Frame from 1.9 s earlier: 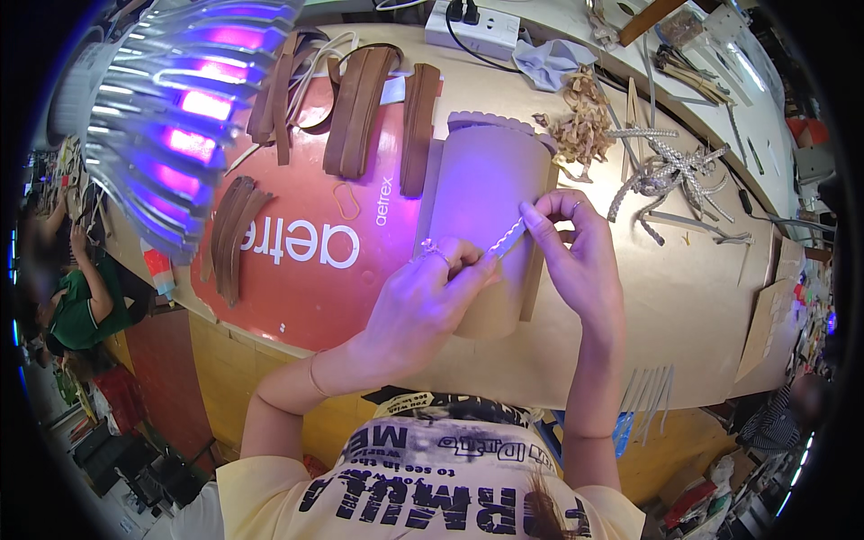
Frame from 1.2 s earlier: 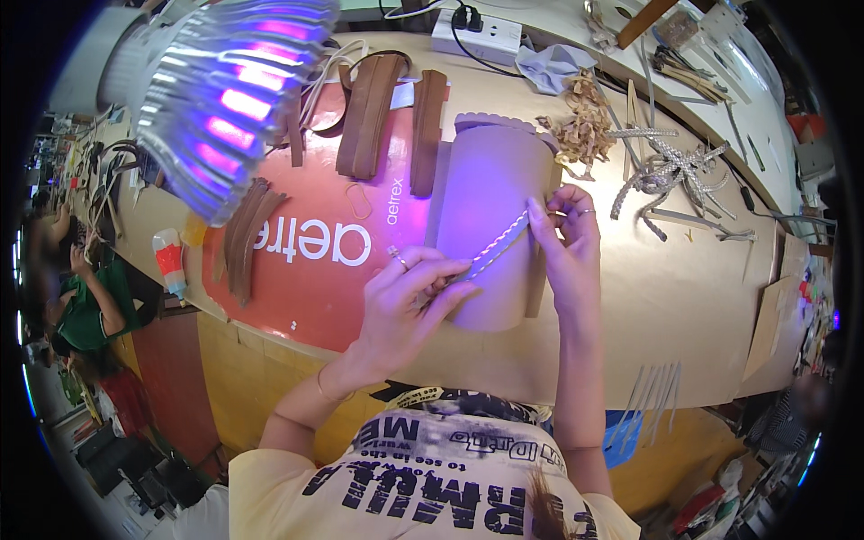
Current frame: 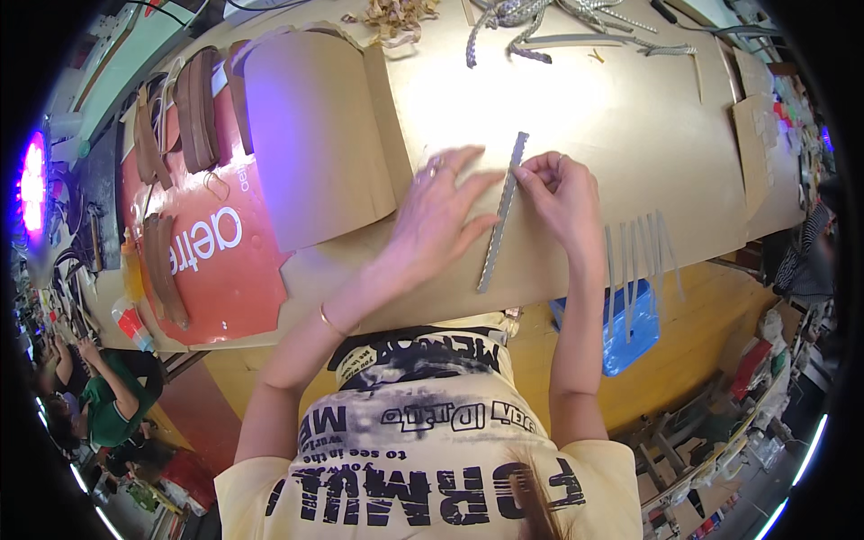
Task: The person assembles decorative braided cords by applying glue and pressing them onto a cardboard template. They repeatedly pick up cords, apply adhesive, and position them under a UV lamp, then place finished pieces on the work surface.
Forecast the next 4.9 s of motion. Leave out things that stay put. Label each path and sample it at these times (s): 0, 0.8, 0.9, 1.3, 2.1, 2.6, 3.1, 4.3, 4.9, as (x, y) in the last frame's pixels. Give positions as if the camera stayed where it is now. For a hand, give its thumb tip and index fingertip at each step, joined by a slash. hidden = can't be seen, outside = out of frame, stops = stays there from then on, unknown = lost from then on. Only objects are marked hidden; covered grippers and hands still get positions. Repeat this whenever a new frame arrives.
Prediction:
left hand: (490, 220)/(493, 175) (498, 233)/(509, 125) (497, 233)/(508, 125) (500, 233)/(506, 128) (503, 228)/(507, 136) unknown
right hand: (520, 171)/(526, 168) (517, 137)/(525, 117) (517, 135)/(523, 121) (521, 135)/(525, 129) (526, 139)/(530, 131) (528, 139)/(530, 135) (528, 138)/(530, 134) (534, 155)/(530, 141) (551, 213)/(550, 210)

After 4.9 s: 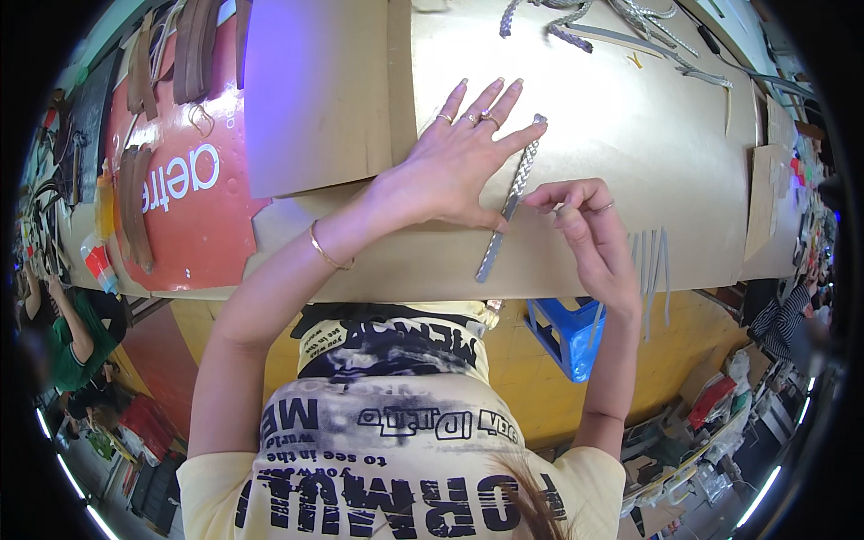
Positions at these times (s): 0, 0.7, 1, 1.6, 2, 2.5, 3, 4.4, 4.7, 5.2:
silver braided cord with gray backing strip: (513, 198) (503, 220) (475, 240) (429, 236) (431, 234) (431, 233) (435, 235) stops
left hand: (496, 214)/(543, 123) (473, 231)/(506, 157) (415, 273)/(431, 239) (409, 275)/(418, 238) (410, 273)/(426, 234) (408, 273)/(434, 235) (420, 272)/(446, 239) (431, 281)/(468, 245) (437, 283)/(473, 247) (439, 280)/(479, 248)
right hand: (563, 208)/(562, 204) (527, 194)/(537, 142) (512, 226)/(516, 198) (470, 251)/(482, 239) (473, 247)/(482, 252) (475, 241)/(483, 247) (486, 246)/(495, 255) (493, 251)/(500, 259) (514, 259)/(516, 266) (513, 258)/(515, 267)

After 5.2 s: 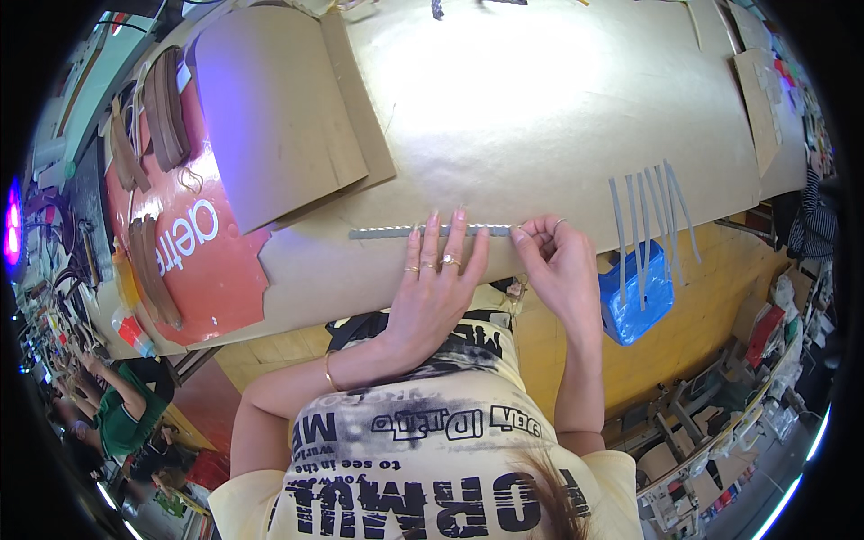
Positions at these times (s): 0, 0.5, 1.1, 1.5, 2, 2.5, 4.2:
silver braided cord with gray backing strip: (437, 231) (441, 230) (443, 230) (438, 228) (450, 226) (526, 149) (526, 149)
left hand: (451, 272)/(482, 230) (461, 268)/(499, 231) (470, 264)/(506, 231) (419, 267)/(424, 221) (401, 241)/(396, 229) (291, 318)/(229, 197) unknown
right hand: (518, 232)/(523, 240) (530, 231)/(531, 238) (537, 238)/(548, 217) (510, 256)/(518, 222) (522, 235)/(561, 204) (621, 90)/(633, 71) (623, 141)/(623, 154)

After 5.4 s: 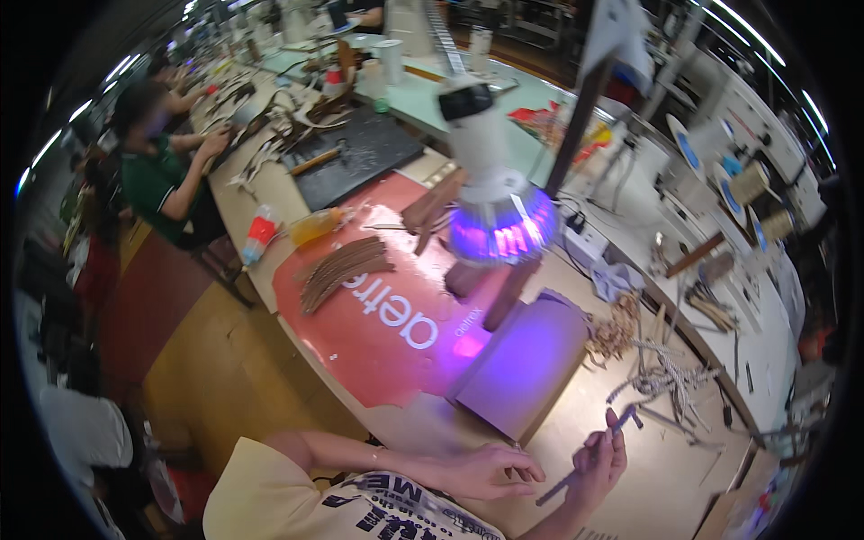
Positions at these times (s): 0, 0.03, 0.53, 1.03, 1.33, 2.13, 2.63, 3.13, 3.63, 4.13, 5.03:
silver braided cord with gray backing strip: (589, 459) (593, 457) (590, 462) (579, 467) (579, 467) (566, 467) (560, 473) (569, 467) (568, 466) (575, 466) (575, 466)
glue bottle with red label and blue top: (261, 234) (261, 234) (265, 223) (282, 267) (594, 516) (658, 440) (641, 451) (615, 476) (573, 506) outside outside
left hand: (529, 489)/(541, 477) (522, 482)/(536, 468) (285, 231)/(263, 222) (288, 316)/(275, 290) (554, 529)/(591, 486) (577, 468)/(591, 449) (554, 488)/(574, 466) (504, 507)/(520, 493) (500, 504)/(513, 492) (635, 481)/(643, 473) (690, 434)/(691, 435)
right hand: (605, 439)/(606, 417) (606, 437)/(606, 416) (605, 440)/(612, 439) (577, 487)/(603, 460) (557, 529)/(620, 483) (646, 426)/(670, 429) (633, 438)/(657, 440) (602, 462)/(625, 461) (558, 490)/(589, 494) outside/(609, 524) outside/(615, 523)

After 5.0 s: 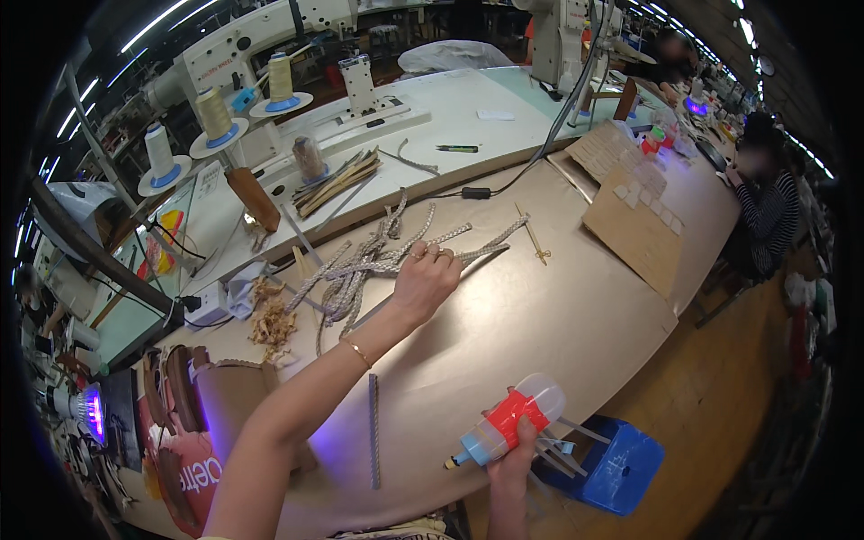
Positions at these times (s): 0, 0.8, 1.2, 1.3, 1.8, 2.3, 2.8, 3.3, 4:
glue bottle with red label and blue top: (512, 420) (548, 431) (566, 420) (565, 424) (557, 429) (513, 403) (499, 415) (507, 430) (506, 312)
silver braided cord with gray backing strip: (479, 251) (453, 411) (454, 415) (458, 415) (459, 401) (463, 398) (461, 397) (461, 399) (330, 445)
left hand: (445, 266)/(448, 263) (413, 441)/(407, 421) (427, 449)/(430, 425) (435, 450)/(443, 423) (448, 420)/(455, 408) (467, 368)/(466, 368) (467, 370)/(464, 372) (465, 387)/(463, 386) (325, 444)/(322, 429)
right hand: (523, 416)/(510, 392) (567, 425)/(562, 399) (578, 413)/(586, 392) (578, 416)/(583, 396) (568, 423)/(572, 401) (484, 395)/(525, 375) (462, 412)/(501, 393) (500, 420)/(520, 399) (488, 367)/(504, 357)

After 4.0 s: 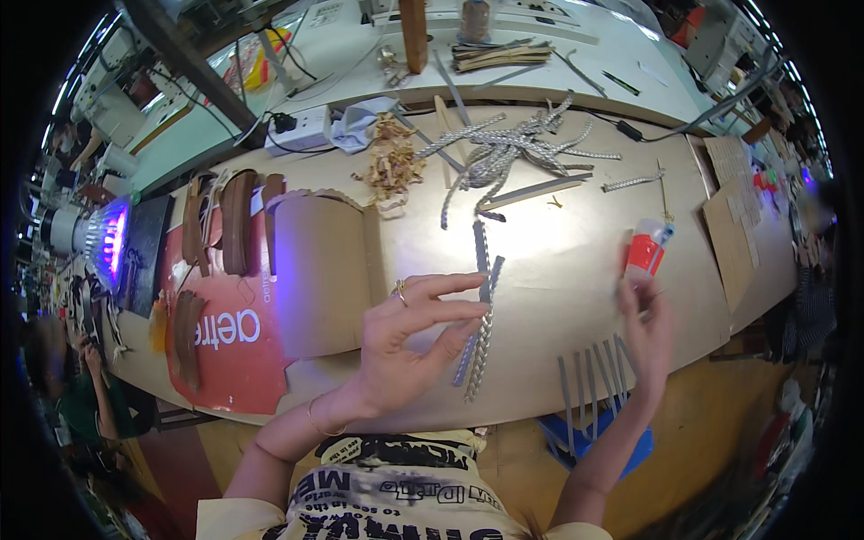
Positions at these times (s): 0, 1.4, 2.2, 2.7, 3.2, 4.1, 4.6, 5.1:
glue bottle with red label and blue top: (647, 251) (652, 269) stops
silver braided cord with gray backing strip: (485, 328) (450, 344) (448, 359) (463, 363) (459, 361) (455, 349) (463, 356) (456, 350)
left hand: (469, 325)/(483, 305) (423, 363)/(444, 333) (419, 393)/(440, 374) (438, 396)/(451, 361) (441, 396)/(455, 360) (446, 395)/(458, 359) stops
right hand: (615, 294)/(624, 291) (472, 372)/(482, 373) (464, 386)/(470, 396) (472, 377)/(485, 388) (472, 367)/(481, 376) (472, 354)/(479, 359) (494, 364)/(520, 357) (447, 340)/(462, 349)

